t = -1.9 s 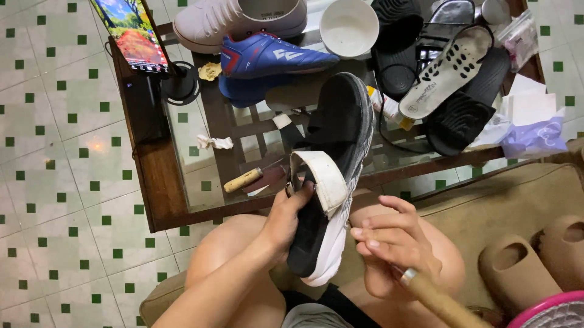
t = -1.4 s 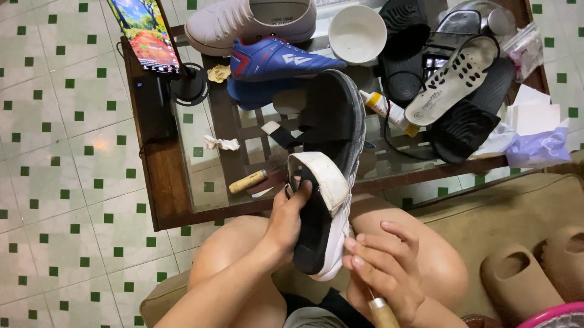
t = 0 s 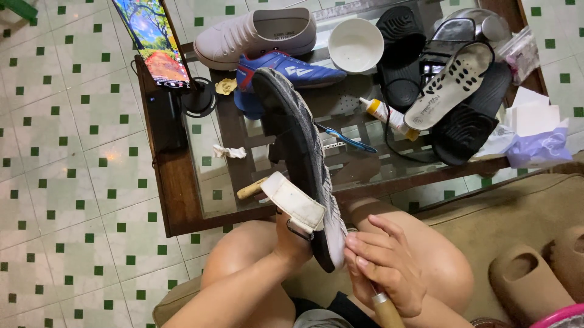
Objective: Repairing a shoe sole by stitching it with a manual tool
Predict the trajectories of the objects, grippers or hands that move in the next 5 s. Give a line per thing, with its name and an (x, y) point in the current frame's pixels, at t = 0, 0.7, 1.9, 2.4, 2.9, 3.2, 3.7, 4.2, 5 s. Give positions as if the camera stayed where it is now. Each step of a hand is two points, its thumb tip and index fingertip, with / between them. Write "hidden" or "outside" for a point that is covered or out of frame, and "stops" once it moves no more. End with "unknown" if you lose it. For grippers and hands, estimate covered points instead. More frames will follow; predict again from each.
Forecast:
black and white sandal with white strap: (305, 169) (296, 162) (345, 178) (348, 180) (351, 180) (347, 178) (346, 179) (355, 179) (394, 177)
large wooden-handled stitching awl: (388, 313) (388, 310) (444, 259) (444, 238) (479, 236) (446, 257) (447, 229) (482, 186) (467, 182)
left hand: (318, 211)/(309, 225) (297, 194)/(302, 200) (329, 183)/(339, 188) (331, 184)/(340, 189) (330, 187)/(336, 192) (329, 184)/(337, 188) (329, 184)/(337, 186) (337, 190)/(341, 193) (296, 154)/(301, 144)
right hand: (349, 255)/(356, 263) (343, 262)/(350, 272) (363, 242)/(371, 242) (366, 234)/(377, 234) (389, 214)/(401, 218) (363, 244)/(374, 240) (367, 227)/(380, 228) (411, 199)/(422, 201) (441, 178)/(435, 182)

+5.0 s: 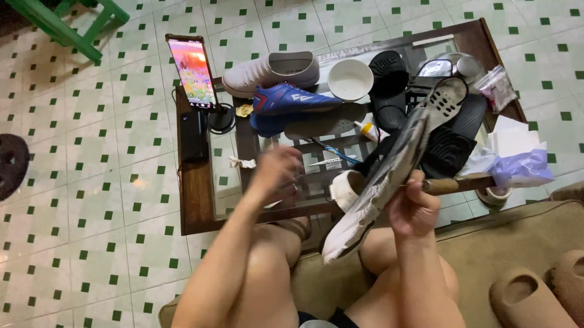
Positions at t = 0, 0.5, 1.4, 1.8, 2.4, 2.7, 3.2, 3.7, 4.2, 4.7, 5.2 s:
black and white sandal with white strap: (379, 182) (419, 173) (414, 172) (387, 182) (402, 155) (403, 149) (389, 149) (369, 166) (383, 162) (395, 146) (390, 145)
large wooden-handled stitching awl: (440, 186) (474, 193) (468, 192) (436, 191) (453, 175) (455, 171) (444, 162) (416, 166) (419, 154) (432, 149) (432, 150)
left hand: (297, 161)/(301, 153) (220, 117)/(198, 106) (358, 174)/(361, 174) (361, 189)/(368, 176) (329, 185)/(338, 182) (325, 181)/(334, 180) (328, 180)/(333, 183) (348, 182)/(347, 179) (335, 194)/(353, 194) (225, 111)/(197, 98) (262, 114)/(257, 89)
right hand: (418, 183)/(414, 187) (457, 182)/(447, 187) (447, 189)/(442, 191) (420, 196)/(413, 196) (438, 170)/(436, 151) (445, 164)/(436, 147) (427, 157)/(423, 161) (405, 173)/(396, 173) (406, 162)/(392, 143) (420, 150)/(408, 130) (421, 154)/(417, 143)

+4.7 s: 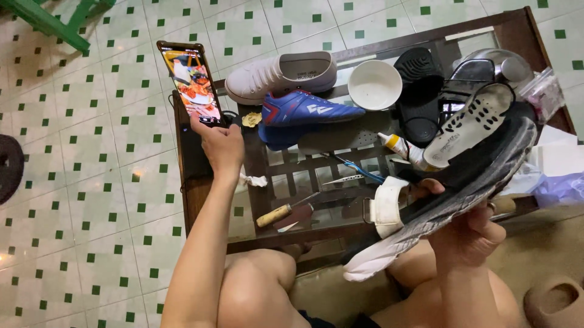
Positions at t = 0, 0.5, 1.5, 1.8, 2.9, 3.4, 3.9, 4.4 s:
black and white sandal with white strap: (447, 196) (438, 191) (439, 189) (433, 191) (420, 211) (378, 176) (380, 189) (382, 193)
large wooden-handled stitching awl: (501, 207) (497, 205) (504, 210) (502, 211) (475, 214) (511, 221) (491, 232) (466, 243)
left hand: (230, 130)/(196, 115) (274, 136)/(267, 108) (223, 113)/(165, 96) (229, 112)/(167, 98) (378, 317)/(385, 225) (364, 267)/(353, 216) (365, 272)/(348, 218) (364, 279)/(354, 213)
right hand: (486, 210)/(462, 173) (481, 207)/(476, 193) (476, 210)/(477, 203) (475, 212)/(471, 208) (466, 217)/(450, 201) (473, 212)/(475, 212) (401, 244)/(411, 237) (384, 257)/(395, 253)

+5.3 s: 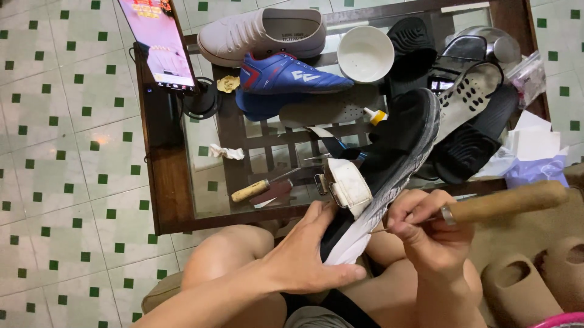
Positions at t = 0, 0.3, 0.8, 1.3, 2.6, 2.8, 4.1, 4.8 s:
black and white sandal with white strap: (383, 178) (386, 176) (386, 172) (383, 171) (379, 171) (382, 172) (378, 167) (371, 165)
large wooden-handled stitching awl: (491, 204) (483, 199) (474, 213) (477, 200) (471, 203) (472, 195) (459, 198) (508, 248)
left hand: (359, 270)/(353, 205) (360, 270)/(352, 206) (362, 269)/(354, 200) (362, 266)/(352, 205) (361, 262)/(350, 206) (362, 264)/(348, 205) (363, 259)/(341, 192) (360, 255)/(337, 196)
right hand: (396, 226)/(413, 223) (395, 226)/(409, 222) (386, 236)/(401, 231) (391, 225)/(409, 222) (385, 222)/(402, 221) (389, 220)/(403, 221) (381, 221)/(396, 220) (399, 235)/(422, 238)

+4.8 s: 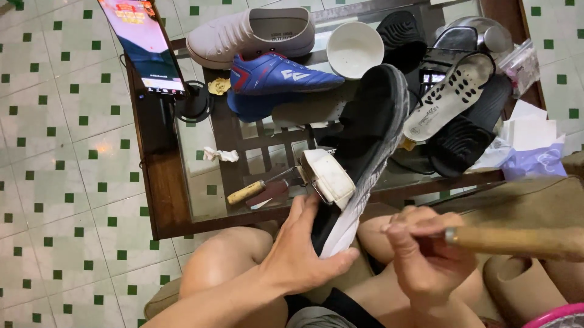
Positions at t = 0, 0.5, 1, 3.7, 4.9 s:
black and white sandal with white strap: (361, 162) (361, 162) (361, 163) (501, 126) (479, 132)
large wooden-handled stitching awl: (497, 240) (459, 231) (471, 219) (556, 160) (537, 168)
right hand: (390, 231)/(412, 233) (362, 235)/(381, 236) (374, 216)/(393, 219) (528, 154)/(521, 124) (492, 155)/(498, 129)

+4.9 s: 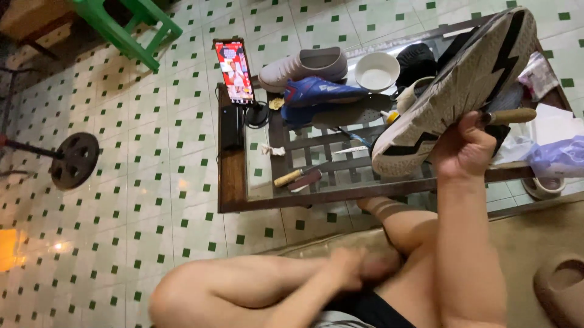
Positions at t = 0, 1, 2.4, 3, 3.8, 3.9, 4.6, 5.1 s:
black and white sandal with white strap: (456, 96) (385, 125) (447, 114) (459, 105) (413, 119) (411, 115) (415, 100) (387, 107)
large wooden-handled stitching awl: (506, 117) (434, 129) (502, 131) (522, 120) (470, 118) (468, 113) (459, 104) (438, 110)
left hand: (356, 280)/(363, 257) (325, 187)/(349, 154) (231, 185)/(230, 182) (233, 190)/(222, 185) (248, 131)/(228, 120) (256, 118)/(232, 106) (307, 124)/(308, 115) (332, 178)/(357, 152)
right hand: (468, 111)/(471, 93) (402, 148)/(397, 130) (461, 135)/(463, 111) (473, 127)/(469, 101) (431, 137)/(433, 140) (429, 136)/(430, 140) (424, 127)/(432, 102) (408, 132)/(404, 125)

